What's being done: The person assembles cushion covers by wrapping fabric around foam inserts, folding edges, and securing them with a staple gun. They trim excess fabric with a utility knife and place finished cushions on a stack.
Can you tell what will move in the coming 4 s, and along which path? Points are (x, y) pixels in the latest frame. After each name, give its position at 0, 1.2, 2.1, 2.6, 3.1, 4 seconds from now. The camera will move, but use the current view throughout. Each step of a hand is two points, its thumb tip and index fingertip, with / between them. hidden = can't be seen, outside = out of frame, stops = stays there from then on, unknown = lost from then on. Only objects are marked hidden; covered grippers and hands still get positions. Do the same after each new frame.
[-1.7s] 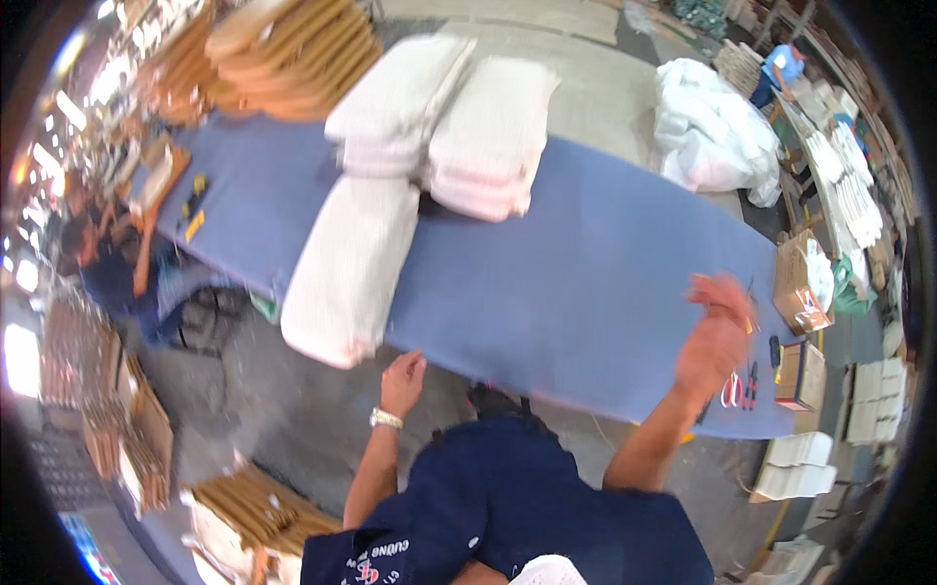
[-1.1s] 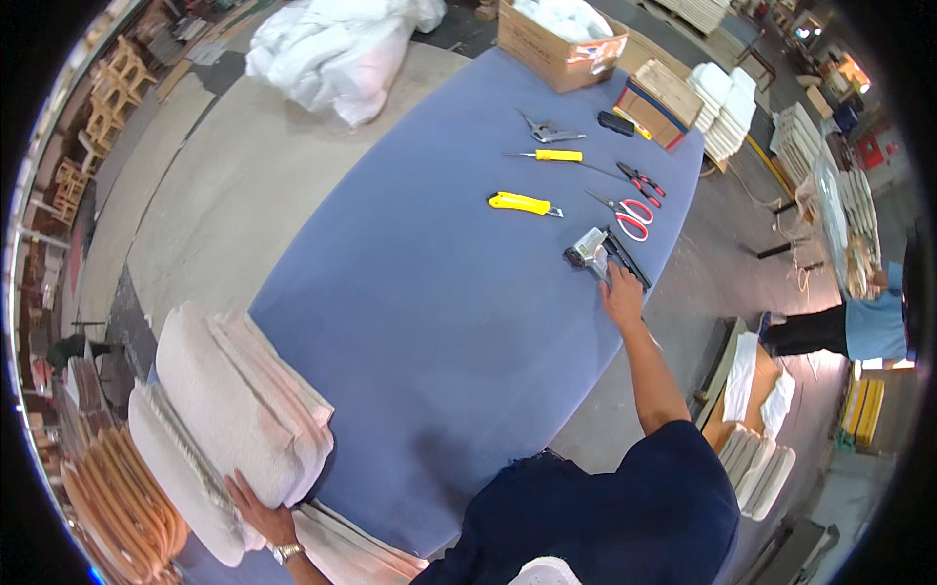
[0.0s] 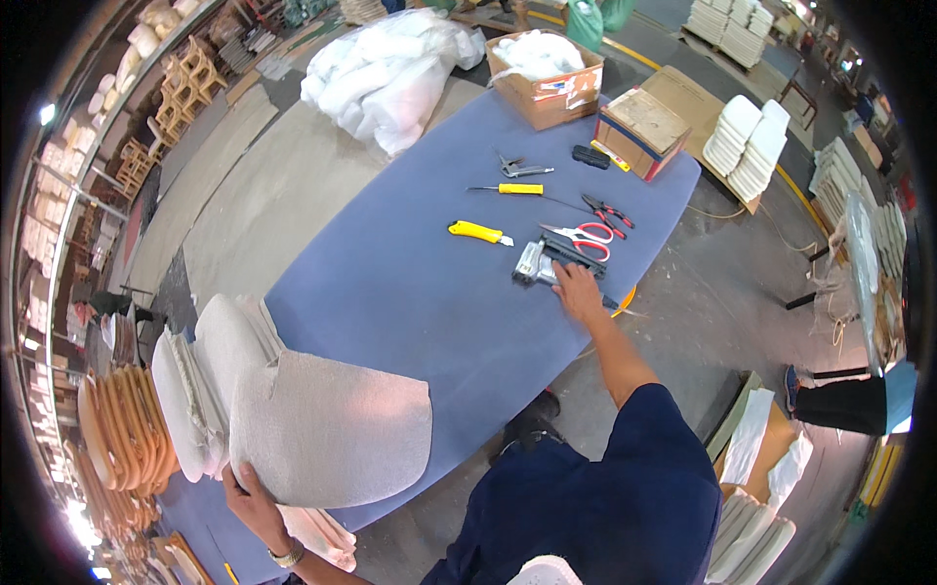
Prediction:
beige fabric-covered cushion: (331, 431) (318, 342) (427, 388) (423, 365) (447, 308) (252, 425)
silver pneumatic staple gun: (553, 265) (563, 234) stops
yellow utility knife: (479, 233) (460, 234) (502, 199) stops
left hand: (238, 462)/(236, 457) (225, 441)/(224, 446) (467, 397)/(430, 394) (477, 392)/(437, 385) (472, 311)/(444, 304) (279, 362)/(290, 358)
right hand: (554, 289)/(554, 263) (470, 247)/(467, 233) (408, 283)/(417, 289) (423, 279)/(422, 292) (444, 251)/(431, 268) (349, 396)/(309, 354)

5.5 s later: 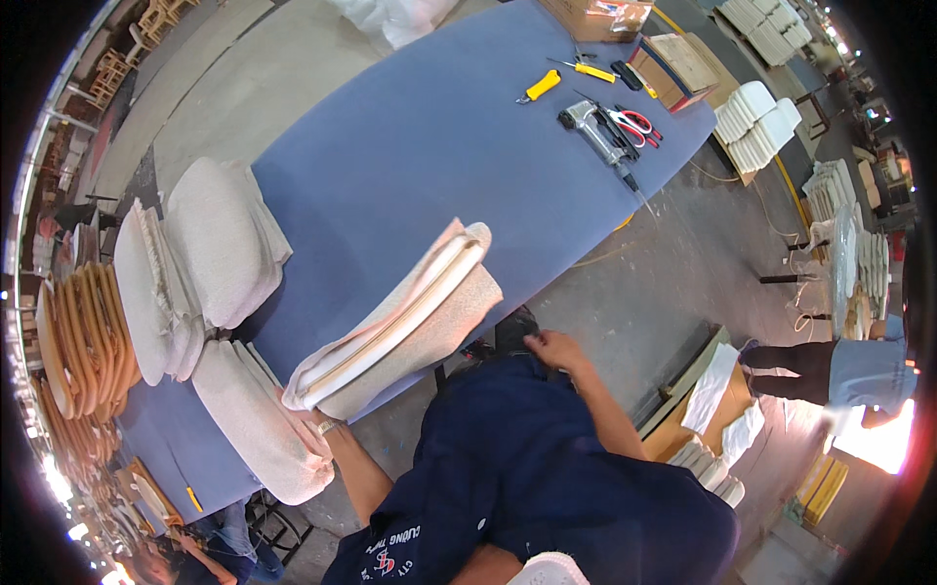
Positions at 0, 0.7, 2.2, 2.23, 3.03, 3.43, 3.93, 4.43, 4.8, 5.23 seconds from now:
beige fabric-covered cushion: (398, 325) (413, 332) (421, 224) (417, 222) (407, 229) (400, 227) (402, 228) (387, 220) (387, 216) (408, 207)
left hand: (268, 390)/(284, 388) (295, 402)/(313, 406) (403, 203)/(383, 182) (390, 195)/(377, 176) (349, 153)/(366, 170) (365, 174)/(344, 165) (362, 189)/(357, 180) (323, 172)/(350, 161) (346, 154)/(372, 160) (354, 164)/(357, 156)
right hand: (527, 339)/(542, 338) (535, 353)/(551, 353) (377, 129)/(367, 143) (378, 134)/(369, 145) (354, 153)/(357, 155) (357, 153)/(360, 160) (363, 157)/(368, 163) (363, 160)/(369, 170) (363, 168)/(371, 175) (413, 168)/(412, 159)

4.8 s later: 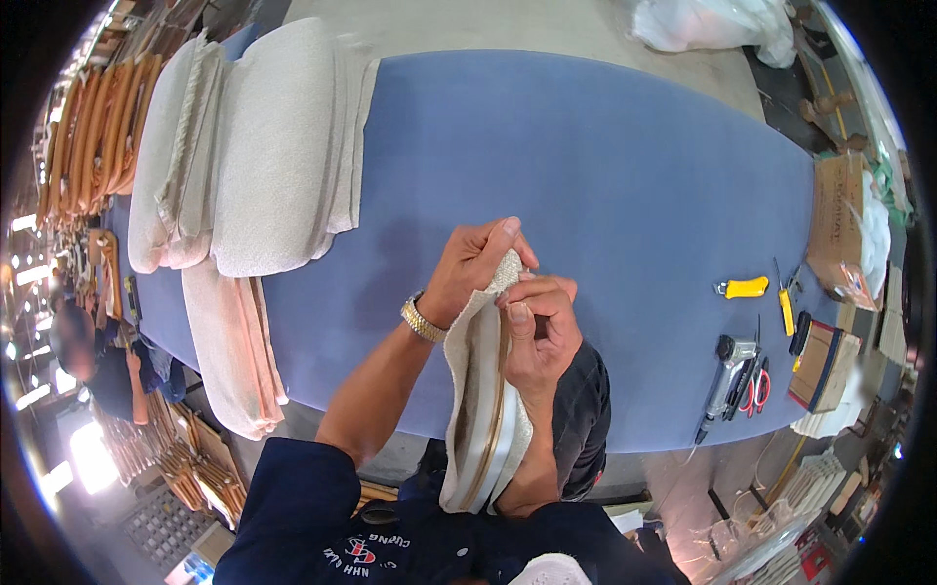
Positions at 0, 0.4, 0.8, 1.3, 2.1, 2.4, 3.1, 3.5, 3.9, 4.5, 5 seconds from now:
beige fabric-covered cushion: (486, 388) (518, 381) (536, 387) (522, 382) (513, 354) (517, 362) (513, 346) (520, 384) (508, 384) (585, 470) (434, 479)
silver pneumatic staple gun: (731, 376) (731, 376) (729, 376) (705, 352) (617, 317) (616, 323) (606, 305) (606, 344) (662, 366) (657, 384) (657, 384)
left hand: (509, 219)/(533, 251) (507, 246)/(520, 223) (551, 285)/(563, 233) (561, 302)/(568, 227) (555, 295)/(576, 228) (584, 226)/(581, 262) (580, 212)/(563, 258) (556, 197)/(562, 243) (543, 227)/(535, 189) (551, 537)/(556, 435) (451, 533)/(430, 398)
right hand: (511, 300)/(513, 309) (566, 326)/(574, 315) (714, 382)/(747, 367) (682, 366)/(699, 323) (632, 352)/(586, 266) (636, 349)/(589, 271) (612, 325)/(575, 254) (614, 368)/(605, 284) (629, 356)/(651, 333) (808, 329)/(707, 210) (449, 492)/(514, 376)

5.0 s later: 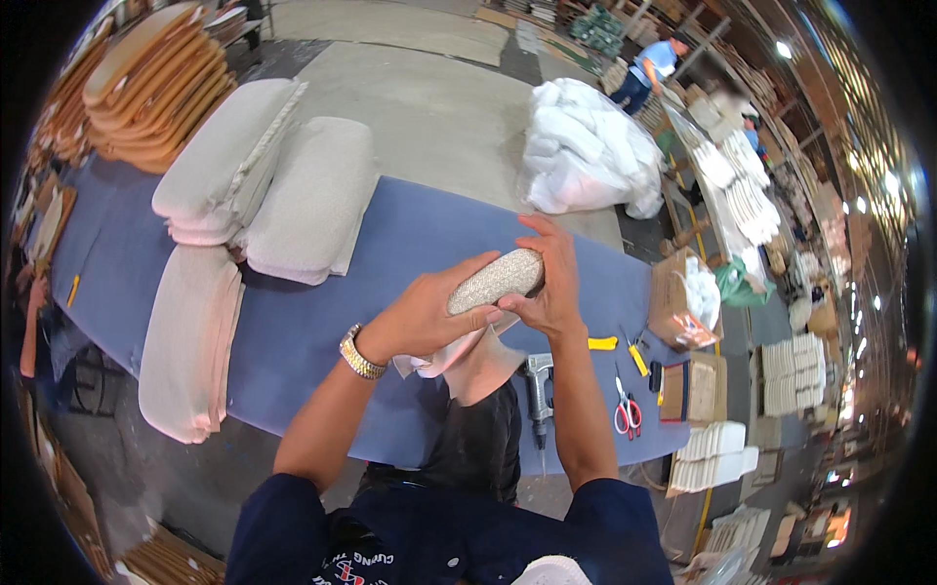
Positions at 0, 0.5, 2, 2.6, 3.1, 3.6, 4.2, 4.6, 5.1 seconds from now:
beige fabric-covered cushion: (480, 300) (468, 299) (490, 327) (458, 360) (371, 402) (404, 389) (423, 343) (459, 354) (458, 408)
left hand: (495, 314)/(489, 252) (473, 279)/(465, 249) (509, 336)/(488, 283) (451, 290)/(462, 256) (321, 466)/(325, 392) (359, 477)/(335, 419) (403, 404)/(375, 353) (442, 384)/(428, 344) (425, 352)/(428, 351)
right hand: (491, 296)/(517, 235) (476, 279)/(510, 260) (545, 252)/(508, 237) (435, 321)/(472, 246) (467, 335)/(457, 321) (519, 288)/(497, 290) (484, 247)/(465, 268) (529, 290)/(511, 306) (578, 398)/(554, 390)

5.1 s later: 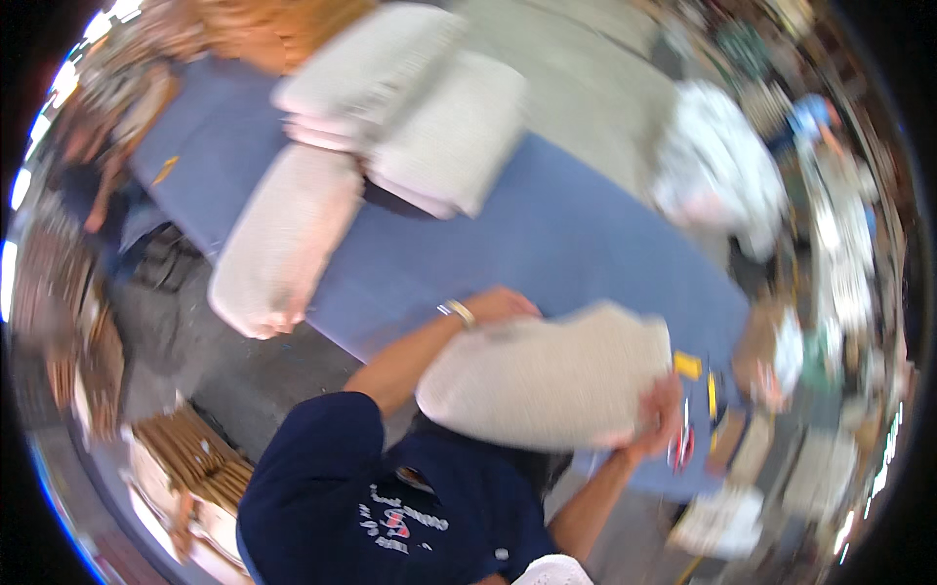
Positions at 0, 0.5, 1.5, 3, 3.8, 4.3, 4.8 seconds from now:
beige fabric-covered cushion: (545, 380) (523, 361) (500, 333) (489, 334) (482, 333) (482, 327) (458, 338)
left hand: (527, 313)/(529, 312) (508, 333)/(500, 327) (491, 310)/(477, 308) (502, 294)/(484, 296) (457, 322)/(453, 320) (452, 320)/(448, 316) (442, 317)/(438, 314)
right hand: (666, 409)/(646, 393) (689, 340)/(661, 337) (581, 277)/(574, 278) (468, 328)/(476, 336) (412, 390)/(419, 356) (363, 396)/(380, 376) (527, 277)/(528, 274)

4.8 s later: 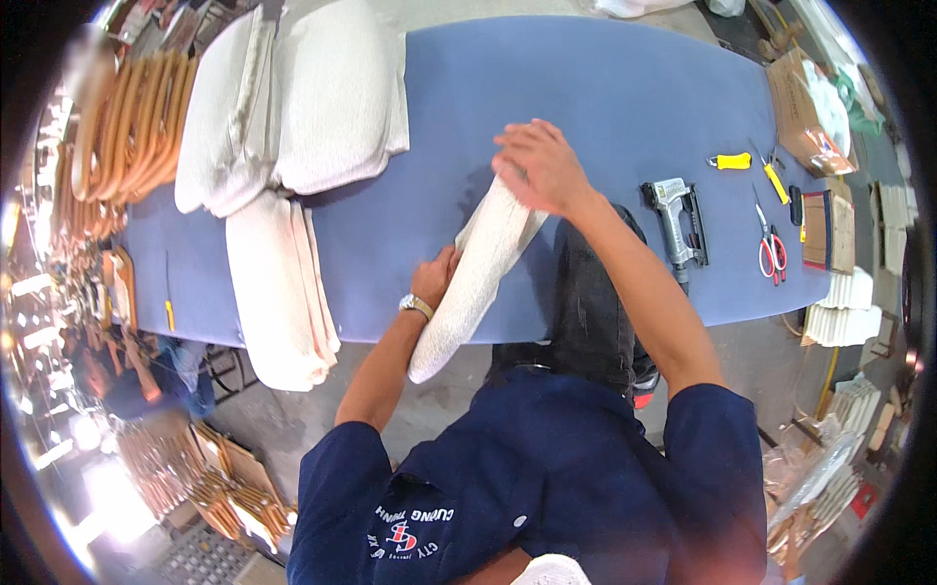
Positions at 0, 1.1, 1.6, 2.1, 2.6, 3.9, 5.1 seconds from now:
beige fabric-covered cushion: (476, 271) (520, 224) (558, 60) (548, 62) (396, 203) (434, 319) (530, 257)
left hand: (457, 255)/(453, 253) (538, 138)/(525, 116) (571, 90)/(523, 23) (534, 59)/(518, 9) (313, 256)/(278, 226) (421, 394)/(398, 349) (519, 137)/(530, 129)
right hand: (491, 175)/(495, 170) (577, 126)/(559, 102) (609, 9)/outside (558, 100)/(590, 39) (586, 568)/(524, 569) (448, 307)/(459, 341) (565, 157)/(570, 171)

